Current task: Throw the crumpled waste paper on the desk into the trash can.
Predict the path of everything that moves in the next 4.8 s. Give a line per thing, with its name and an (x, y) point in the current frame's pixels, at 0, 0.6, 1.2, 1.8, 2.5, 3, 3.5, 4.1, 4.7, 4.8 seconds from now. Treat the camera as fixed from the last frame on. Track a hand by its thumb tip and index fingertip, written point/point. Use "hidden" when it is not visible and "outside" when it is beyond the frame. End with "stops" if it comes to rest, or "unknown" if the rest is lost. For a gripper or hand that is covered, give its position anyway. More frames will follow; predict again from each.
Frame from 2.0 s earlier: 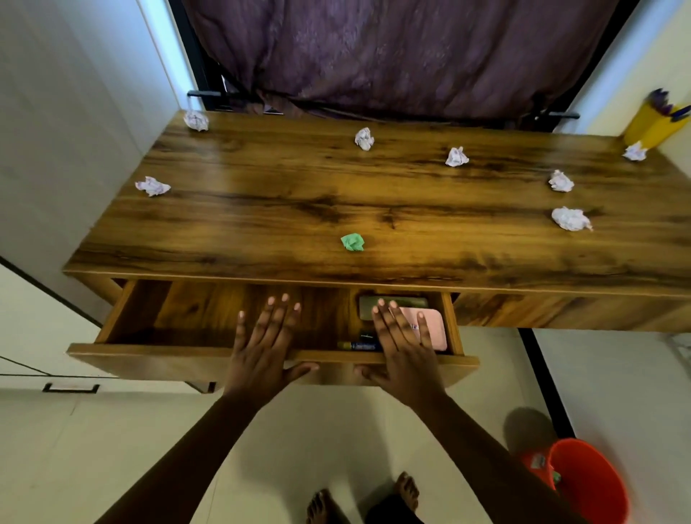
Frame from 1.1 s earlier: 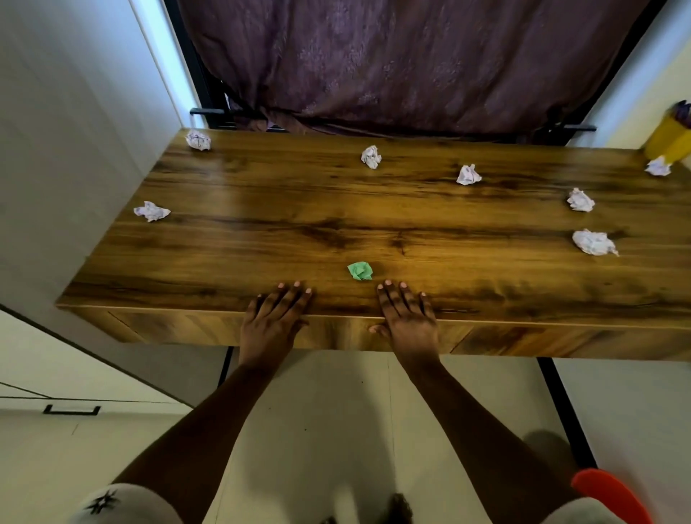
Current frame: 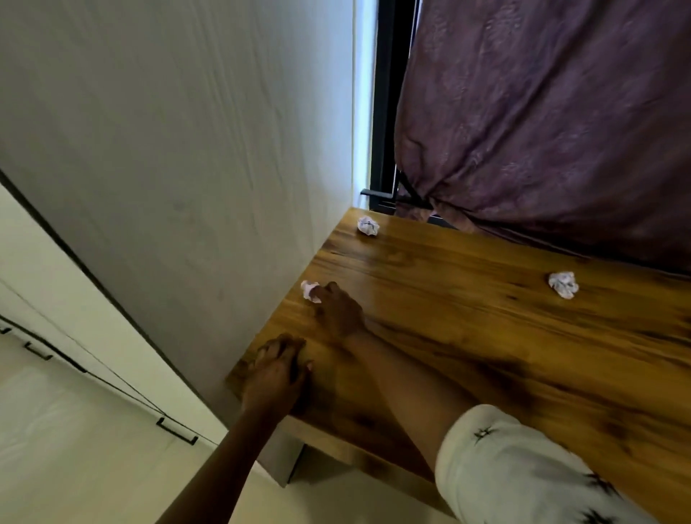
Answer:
crumpled white paper ball: (311, 291) (330, 303) (343, 290) (451, 315) (540, 342) (523, 383) (544, 471) outside outside outside
crumpled white paper ball: (368, 226) (368, 226) (368, 236) (452, 301) (526, 319) (499, 351) (519, 421) (652, 402) outside outside
crumpled white paper ball: (563, 284) (563, 284) (563, 284) (558, 278) (535, 319) (514, 360) (538, 428) (659, 420) outside outside
crumpled green paper: (562, 462) (562, 462) (562, 462) (562, 462) (562, 462) (562, 462) (587, 428) outside outside outside
left hand: (314, 359)/(298, 338) (333, 278)/(337, 275) (348, 264)/(346, 258) (466, 283)/(462, 282) (543, 296)/(540, 291) (509, 341)/(503, 324) (534, 416)/(532, 384) outside/(672, 381) outside outside
right hand: (318, 311)/(309, 293) (343, 280)/(336, 278) (365, 242)/(370, 225) (538, 287)/(541, 275) (542, 324)/(553, 307) (558, 411)/(554, 381) (599, 429)/(595, 413) outside outside outside

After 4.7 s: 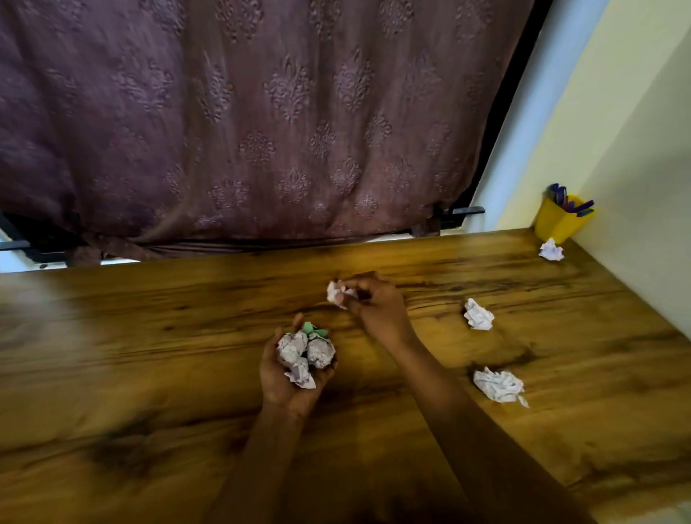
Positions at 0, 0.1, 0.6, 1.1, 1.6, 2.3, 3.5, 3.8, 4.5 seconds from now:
crumpled white paper ball: (300, 375) (319, 372) (371, 360) (398, 377) hidden hidden hidden hidden hidden
crumpled white paper ball: (293, 347) (313, 344) (364, 339) (394, 353) hidden hidden hidden hidden hidden
crumpled white paper ball: (321, 351) (342, 350) (393, 346) (426, 366) hidden hidden hidden hidden hidden
crumpled green paper: (314, 330) (331, 329) hidden hidden hidden hidden hidden hidden hidden
crumpled white paper ball: (339, 293) (335, 311) (376, 319) (411, 335) hidden hidden hidden hidden hidden
large crumpled white paper ball: (500, 386) (500, 386) (500, 386) (488, 362) (429, 349) (473, 323) (499, 303) (504, 311) (547, 344)
crumpled white paper ball: (478, 316) (478, 316) (478, 316) (478, 316) (478, 316) (491, 305) (506, 282) (512, 289) hidden
crumpled white paper ball: (551, 251) (551, 251) (551, 251) (551, 251) (551, 251) (551, 251) (550, 251) (563, 251) (552, 313)
left hand: (291, 329)/(309, 314) (312, 321)/(330, 312) (374, 313)/(385, 298) (403, 333)/(411, 317) (427, 322)/(454, 331) (460, 310)/(461, 295) (483, 279)/(504, 264) (486, 285)/(508, 272) (534, 306)/(576, 297)
right hand: (335, 297)/(336, 289) (332, 319)/(331, 305) (384, 321)/(381, 309) (481, 363)/(484, 351) (419, 347)/(427, 328) (494, 309)/(493, 298) (552, 251)/(553, 250) (565, 260)/(566, 253) (594, 317)/(601, 289)

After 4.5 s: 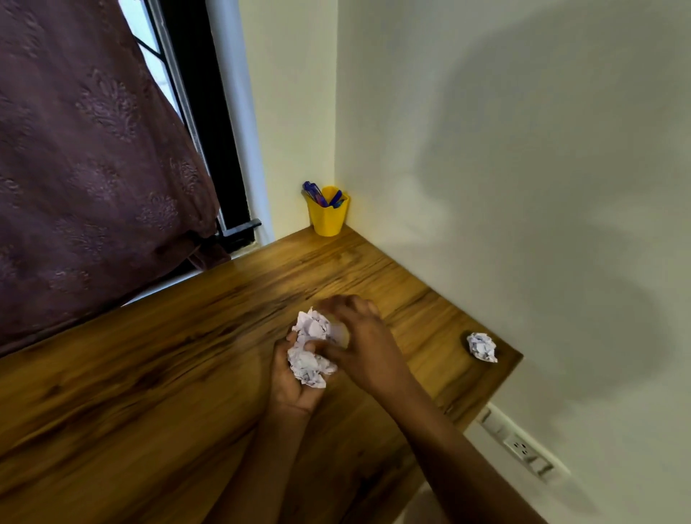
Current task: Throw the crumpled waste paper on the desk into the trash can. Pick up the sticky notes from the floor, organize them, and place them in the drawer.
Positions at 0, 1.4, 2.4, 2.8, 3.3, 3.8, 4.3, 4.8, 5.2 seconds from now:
crumpled white paper ball: (482, 347) outside hidden hidden hidden hidden hidden hidden hidden
left hand: (290, 328)/(323, 303) outside outside outside outside outside outside outside outside
right hand: (306, 341)/(314, 302) outside outside outside outside outside outside outside unknown

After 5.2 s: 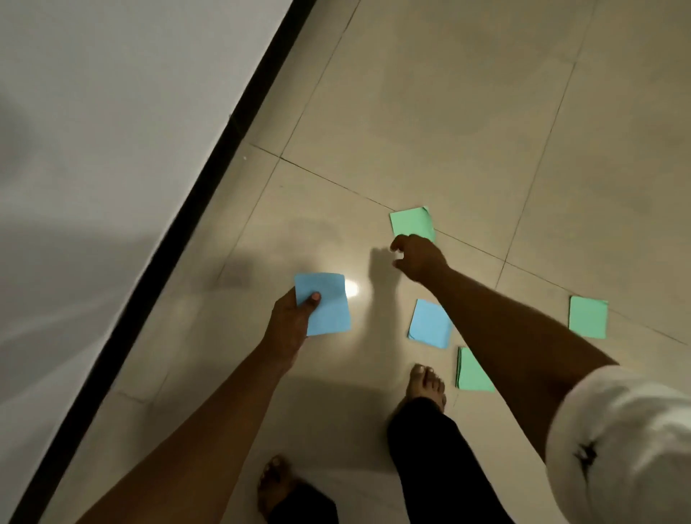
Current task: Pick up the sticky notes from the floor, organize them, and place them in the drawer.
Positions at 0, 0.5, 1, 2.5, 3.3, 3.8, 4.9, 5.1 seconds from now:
blue sticky note pad: (323, 304) (358, 284) (375, 340) hidden hidden hidden hidden hidden
green sticky note pad: (412, 226) (411, 238) (423, 328) (390, 388) hidden hidden hidden hidden
blue sticky note pad: (431, 324) (431, 324) (431, 324) (459, 349) (459, 419) (444, 393) hidden hidden
green sticky note pad: (474, 371) (474, 371) (474, 371) (474, 371) (474, 371) (473, 368) (555, 407) (535, 395)
left hand: (318, 294)/(321, 287) (354, 276)/(354, 271) (373, 326)/(379, 324) (388, 383)/(388, 373) (459, 409)/(449, 392) (446, 385)/(438, 372) (555, 394)/(554, 386) (536, 383)/(537, 378)
right hand: (396, 261)/(394, 249) (410, 247)/(410, 213) (423, 311)/(415, 306) (475, 341)/(479, 336) (503, 396)/(515, 388) (481, 370)/(484, 344) (606, 398)/(610, 398) (579, 399)/(600, 392)

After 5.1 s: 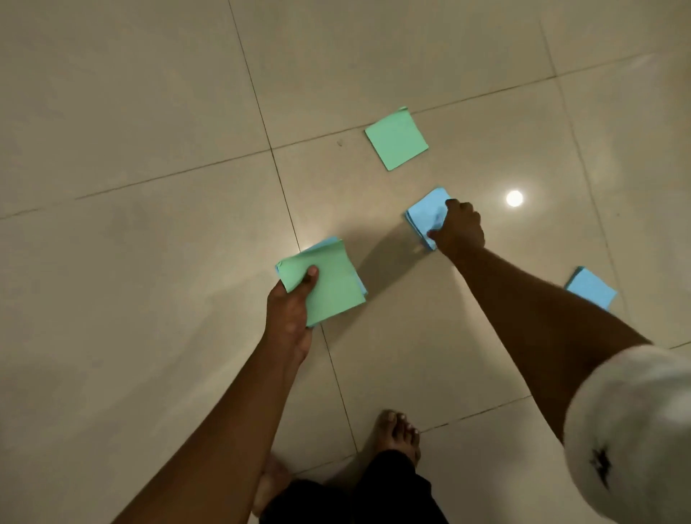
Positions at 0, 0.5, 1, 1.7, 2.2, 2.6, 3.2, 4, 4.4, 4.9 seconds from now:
green sticky note pad: (322, 282) (340, 279) hidden hidden hidden hidden hidden hidden hidden hidden
blue sticky note pad: (430, 217) (433, 227) (371, 278) (317, 214) (316, 235) hidden hidden hidden hidden hidden
green sticky note pad: (396, 138) (396, 138) (396, 138) (390, 139) (399, 152) (464, 291) (573, 292) (625, 323) hidden hidden
blue sticky note pad: (592, 288) (592, 288) (592, 288) (592, 288) (592, 288) (592, 288) (590, 297) (673, 327) hidden hidden
left hand: (316, 267)/(315, 261) (336, 265)/(334, 261) (348, 243)/(366, 254) (316, 203)/(310, 200) (312, 222)/(309, 219) (476, 264)/(465, 267) (580, 283)/(567, 274) (636, 313)/(611, 302) unknown
right hand: (429, 232)/(448, 207) (453, 222)/(459, 217) (391, 271)/(396, 270) (386, 153)/(417, 136) (411, 156)/(414, 160) (488, 297)/(501, 308) (615, 317)/(629, 291) outside unknown

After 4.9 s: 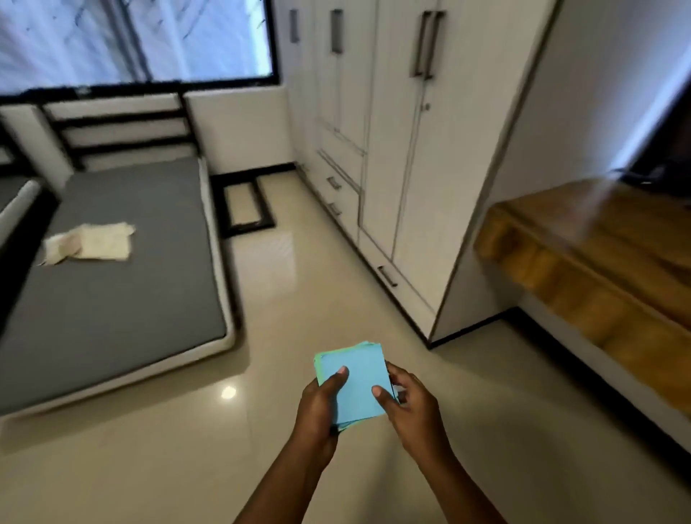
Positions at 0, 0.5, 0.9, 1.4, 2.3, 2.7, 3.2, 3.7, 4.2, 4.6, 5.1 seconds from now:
green sticky note pad: hidden hidden hidden (685, 221) outside outside outside outside stops
blue sticky note pad: (356, 384) (638, 307) outside outside outside stops
left hand: (352, 375)/(357, 372) (660, 292)/(647, 295) outside (688, 210)/(690, 224) outside outside outside outside outside outside outside
right hand: (373, 386)/(381, 361) (669, 311)/(686, 304) outside outside outside outside outside outside outside outside outside

